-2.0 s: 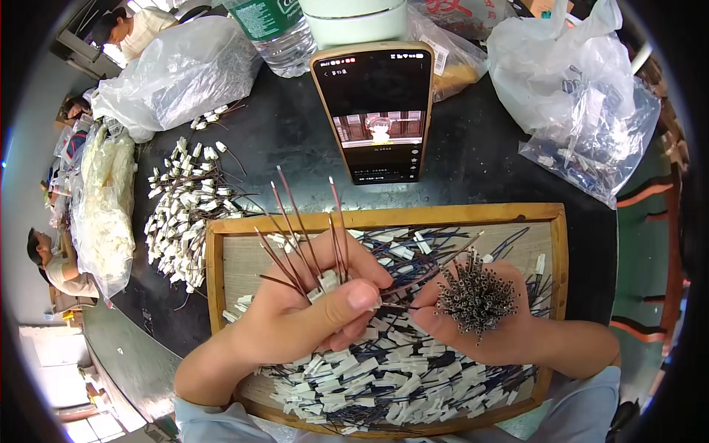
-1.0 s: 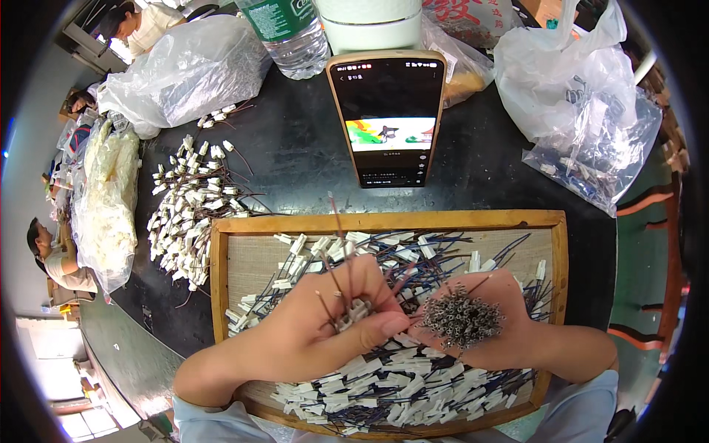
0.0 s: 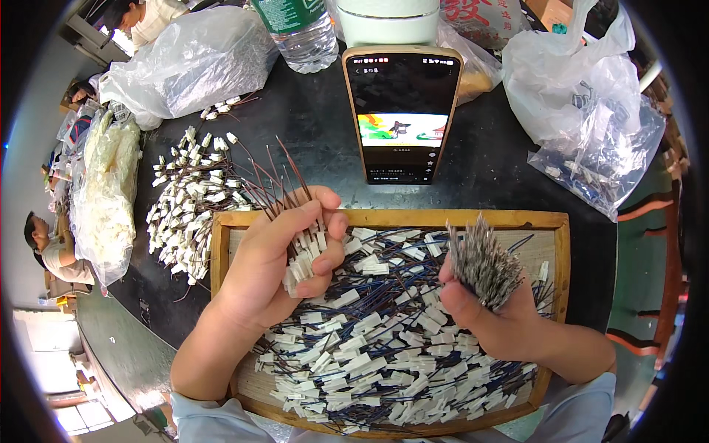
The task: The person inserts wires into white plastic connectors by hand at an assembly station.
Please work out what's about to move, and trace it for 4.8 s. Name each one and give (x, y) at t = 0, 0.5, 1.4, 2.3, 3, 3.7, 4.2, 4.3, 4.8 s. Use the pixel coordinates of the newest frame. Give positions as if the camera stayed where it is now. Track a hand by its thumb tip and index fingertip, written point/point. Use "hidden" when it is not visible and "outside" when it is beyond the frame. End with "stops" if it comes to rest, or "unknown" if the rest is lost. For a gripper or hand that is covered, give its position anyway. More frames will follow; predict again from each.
bunch of white connectors with brown wires: (305, 241) (312, 248) (326, 247) (352, 306) (376, 356) (345, 330) (320, 276) (320, 277) (297, 243)
bundle of blue wires with metal terminals: (485, 269) (491, 259) (509, 288) (510, 305) (498, 292) (505, 282) (522, 273) (525, 276) (507, 273)
left hand: (313, 203)/(333, 200) (320, 212)/(345, 209) (351, 245)/(365, 239) (383, 301)/(384, 281) (397, 325)/(417, 308) (380, 302)/(388, 285) (356, 277)/(365, 260) (355, 279)/(364, 262) (298, 203)/(341, 198)
right hand: (440, 301)/(439, 273) (464, 279)/(442, 275) (437, 309)/(441, 295) (442, 324)/(446, 302) (435, 323)/(435, 309) (441, 308)/(440, 295) (455, 284)/(461, 274) (454, 282)/(460, 275) (438, 312)/(440, 292)

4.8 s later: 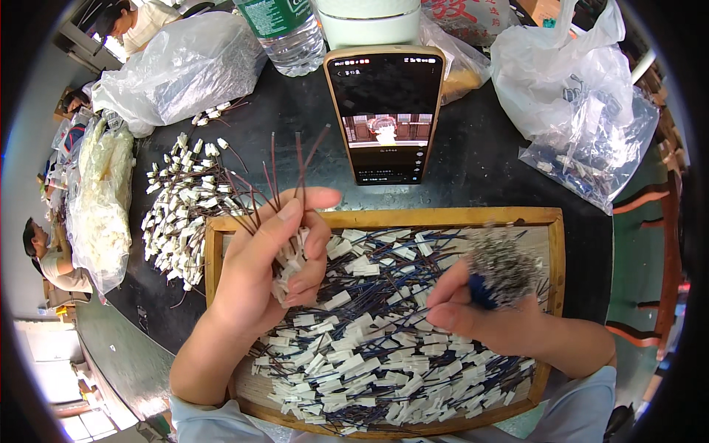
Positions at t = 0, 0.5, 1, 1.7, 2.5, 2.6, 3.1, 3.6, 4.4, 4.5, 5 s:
bunch of white connectors with brown wires: (288, 246) (311, 250) (331, 293) (339, 315) (339, 314) (339, 314) (341, 327) (311, 311) (305, 245) (308, 248) (330, 282)
bundle of blue wires with metal terminals: (501, 271) (497, 285) (497, 301) (488, 308) (505, 293) (503, 292) (481, 302) (505, 294) (481, 275) (482, 278) (503, 289)
left hand: (288, 206)/(332, 200) (319, 225)/(349, 209) (372, 296)/(398, 267) (394, 309)/(412, 280) (387, 317)/(416, 278) (391, 308)/(414, 280) (388, 319)/(417, 294) (371, 294)/(388, 270) (317, 218)/(342, 236) (326, 220)/(352, 239) (363, 294)/(370, 279)
right hand: (431, 312)/(433, 292) (438, 307)/(434, 295) (432, 319)/(438, 297) (436, 336)/(442, 292) (435, 317)/(440, 297) (436, 319)/(442, 299) (431, 323)/(433, 303) (443, 322)/(442, 295) (431, 306)/(431, 279) (433, 305)/(434, 279) (429, 314)/(434, 293)

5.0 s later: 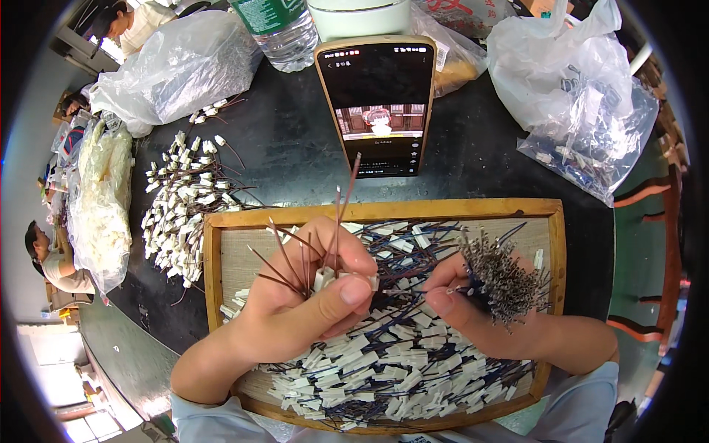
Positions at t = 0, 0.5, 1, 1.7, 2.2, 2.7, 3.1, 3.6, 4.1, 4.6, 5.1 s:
bunch of white connectors with brown wires: (323, 275) (355, 306) (352, 309) (299, 254) (295, 260) (294, 252) (289, 245) (299, 241) (296, 225) (304, 248) (319, 277)
bundle of blue wires with metal terminals: (501, 281) (488, 302) (477, 298) (510, 286) (515, 269) (507, 264) (485, 303) (519, 259) (514, 265) (504, 303) (489, 317)
left hand: (357, 286)/(364, 271) (394, 319)/(394, 296) (399, 322)/(402, 298) (329, 253)/(347, 248) (329, 257)/(348, 254) (322, 239)/(343, 244) (279, 195)/(312, 200) (294, 200)/(331, 196) (298, 198)/(326, 183) (328, 254)/(359, 263) (356, 285)/(374, 275)
right hand: (426, 307)/(431, 285) (427, 322)/(423, 299) (422, 315)/(427, 296) (436, 297)/(436, 273) (445, 277)/(443, 255) (434, 286)/(439, 273) (426, 345)/(429, 316) (466, 275)/(443, 261) (445, 284)/(447, 268) (431, 317)/(431, 283) (430, 331)/(430, 292)

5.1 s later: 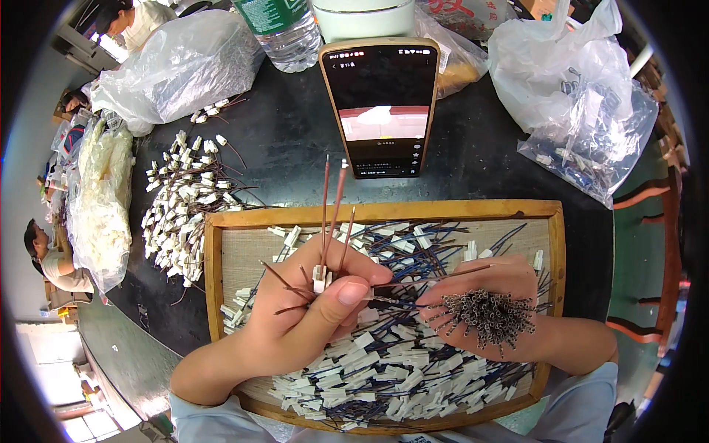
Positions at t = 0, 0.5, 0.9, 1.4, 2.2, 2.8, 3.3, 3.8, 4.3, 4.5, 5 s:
bunch of white connectors with brown wires: (321, 277) (371, 334) (325, 283) (308, 245) (343, 287) (373, 321) (384, 330) (324, 316) (272, 246) (285, 230) (339, 254)
bundle of blue wires with metal terminals: (490, 317) (469, 340) (500, 294) (490, 274) (508, 308) (489, 325) (452, 338) (510, 268) (495, 299) (478, 276) (489, 301)
left hand: (358, 285)/(376, 275) (393, 316)/(421, 280) (363, 283)/(372, 235) (330, 241)/(347, 206) (374, 303)/(388, 243) (382, 318)/(403, 252) (379, 320)/(408, 265) (363, 291)/(335, 273) (258, 201)/(275, 227) (280, 183)/(305, 179) (350, 252)/(360, 250)
right hand: (431, 331)/(431, 293) (428, 354)/(415, 313) (442, 304)/(444, 277) (436, 292)/(446, 270) (450, 317)/(456, 278) (438, 341)/(437, 301) (427, 353)/(421, 314) (442, 280)/(450, 268) (428, 327)/(425, 287) (433, 297)/(440, 276) (428, 318)/(435, 297)

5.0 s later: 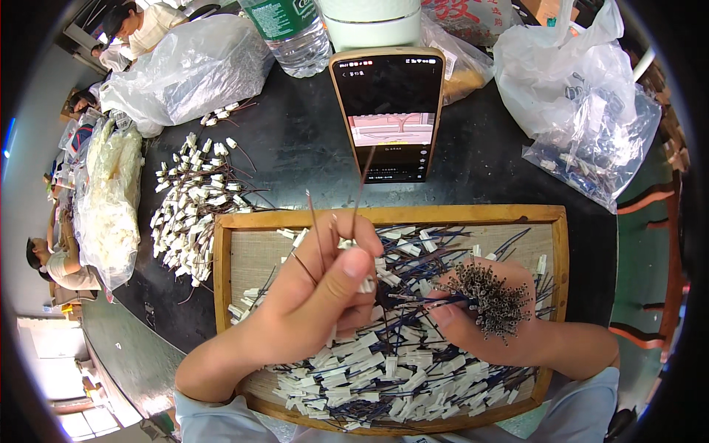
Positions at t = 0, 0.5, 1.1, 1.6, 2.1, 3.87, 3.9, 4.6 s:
bunch of white connectors with brown wires: (346, 253) (388, 256) (395, 265) (407, 280) (366, 274) (321, 251) (321, 251) (317, 262)
bundle of blue wires with metal terminals: (491, 300) (472, 296) (475, 299) (490, 306) (475, 308) (506, 290) (505, 292) (488, 293)
left hand: (357, 251)/(366, 249) (399, 262)/(408, 264) (408, 277)/(410, 270) (419, 299)/(409, 267) (400, 299)/(396, 279) (341, 257)/(358, 249) (340, 256)/(361, 250) (354, 259)/(348, 261)
right hand: (432, 316)/(439, 297) (439, 296)/(440, 293) (448, 291)/(447, 290) (445, 307)/(451, 310) (426, 317)/(427, 312) (447, 294)/(450, 280) (446, 300)/(449, 282) (432, 312)/(437, 283)

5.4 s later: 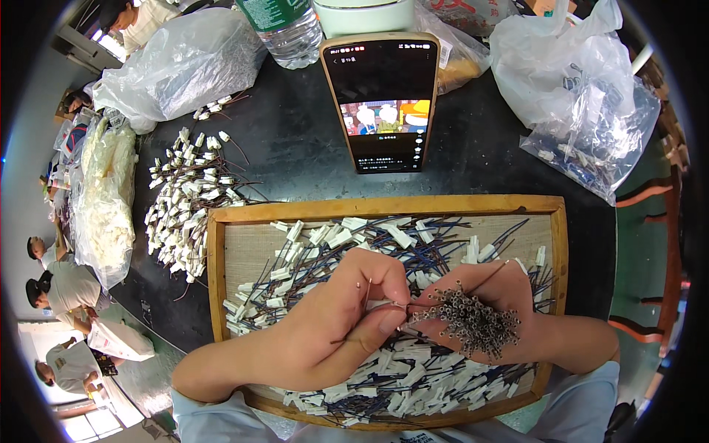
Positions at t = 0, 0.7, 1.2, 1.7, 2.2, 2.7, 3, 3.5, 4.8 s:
bunch of white connectors with brown wires: (366, 305) (288, 226) (292, 216) (377, 274) (366, 279) (323, 238) (344, 281) (347, 292) (289, 216)
bundle of blue wires with metal terminals: (476, 323) (492, 281) (471, 282) (432, 343) (457, 331) (494, 290) (508, 300) (502, 316) (480, 307)
left hand: (393, 315)/(402, 289) (268, 168)/(301, 173) (268, 179)/(298, 189) (353, 236)/(402, 240) (359, 262)/(417, 268) (337, 236)/(338, 253) (376, 285)/(371, 280) (390, 302)/(371, 279) (286, 181)/(321, 196)
right hand: (422, 329)/(427, 311) (428, 310)/(442, 278) (425, 299)/(434, 276) (418, 347)/(409, 318) (427, 339)/(426, 312) (428, 306)/(438, 284) (435, 312)/(433, 280) (435, 326)/(430, 288) (422, 325)/(425, 301)

